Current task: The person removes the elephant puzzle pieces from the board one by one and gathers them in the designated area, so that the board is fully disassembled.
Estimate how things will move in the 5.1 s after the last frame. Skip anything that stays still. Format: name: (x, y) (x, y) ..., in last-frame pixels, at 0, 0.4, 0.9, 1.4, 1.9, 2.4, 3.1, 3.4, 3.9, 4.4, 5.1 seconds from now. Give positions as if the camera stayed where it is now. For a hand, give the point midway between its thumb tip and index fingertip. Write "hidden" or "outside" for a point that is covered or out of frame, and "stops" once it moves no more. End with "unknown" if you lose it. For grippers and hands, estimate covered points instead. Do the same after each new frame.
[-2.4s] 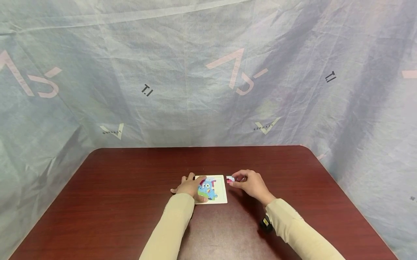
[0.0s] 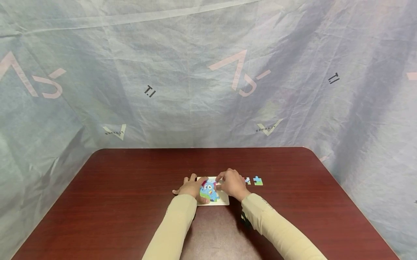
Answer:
light blue puzzle piece with pink tabs: (211, 181) (211, 181) (211, 181) (211, 181) (211, 181) (211, 181) (214, 181) (214, 180) (213, 179) (214, 178) (220, 177)
right hand: (218, 186) (218, 185) (219, 183) (219, 182) (216, 183) (217, 185) (220, 181) (219, 179) (218, 180) (219, 179) (224, 179)

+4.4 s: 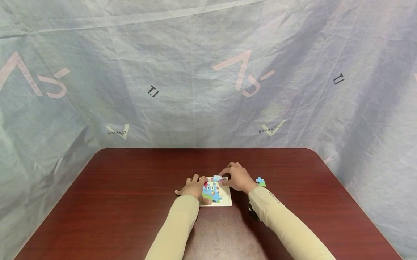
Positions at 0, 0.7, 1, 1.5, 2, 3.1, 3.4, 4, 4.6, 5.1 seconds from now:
light blue puzzle piece with pink tabs: (217, 178) (222, 178) (225, 179) (231, 182) (237, 189) (239, 194) stops
right hand: (222, 180) (227, 180) (230, 181) (237, 184) (242, 191) (244, 195) (245, 195) (243, 189) (233, 187) (225, 187)

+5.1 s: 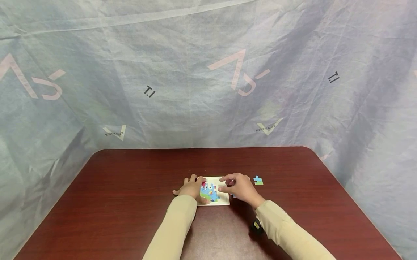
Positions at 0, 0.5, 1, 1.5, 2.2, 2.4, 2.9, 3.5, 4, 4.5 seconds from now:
elephant eye and tusk puzzle piece: (212, 188) (212, 188) (212, 188) (212, 188) (212, 188) (213, 188) (214, 184) (220, 183) (227, 182) (237, 185)
right hand: (222, 186) (217, 189) (215, 191) (217, 191) (217, 192) (217, 191) (218, 185) (224, 184) (231, 185) (240, 184)

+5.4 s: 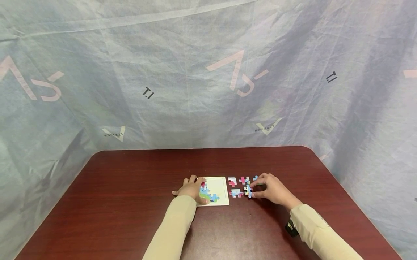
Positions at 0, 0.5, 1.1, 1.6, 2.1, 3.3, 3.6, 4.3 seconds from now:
right hand: (252, 192) (253, 193) (248, 188) (239, 189) (232, 190) (217, 198) stops

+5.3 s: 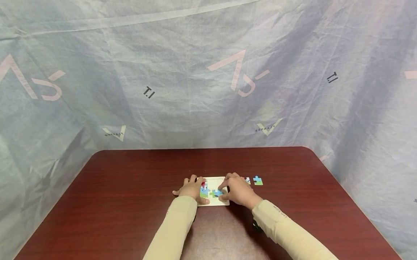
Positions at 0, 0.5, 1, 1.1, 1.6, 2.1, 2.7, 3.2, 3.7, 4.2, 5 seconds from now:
blue and green puzzle piece: (216, 194) (216, 193) (221, 188) (222, 187) (231, 185) (238, 185) (253, 186) (260, 187) (262, 192) stops
right hand: (221, 195) (221, 195) (226, 189) (227, 188) (236, 186) (243, 186) (257, 186) (265, 189) (266, 194) (266, 194) (258, 185)

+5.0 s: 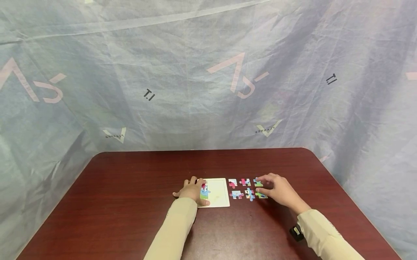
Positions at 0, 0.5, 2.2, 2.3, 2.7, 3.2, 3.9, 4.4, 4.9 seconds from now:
right hand: (259, 186) (249, 185) (221, 186) (220, 186) (214, 188) (209, 189) stops

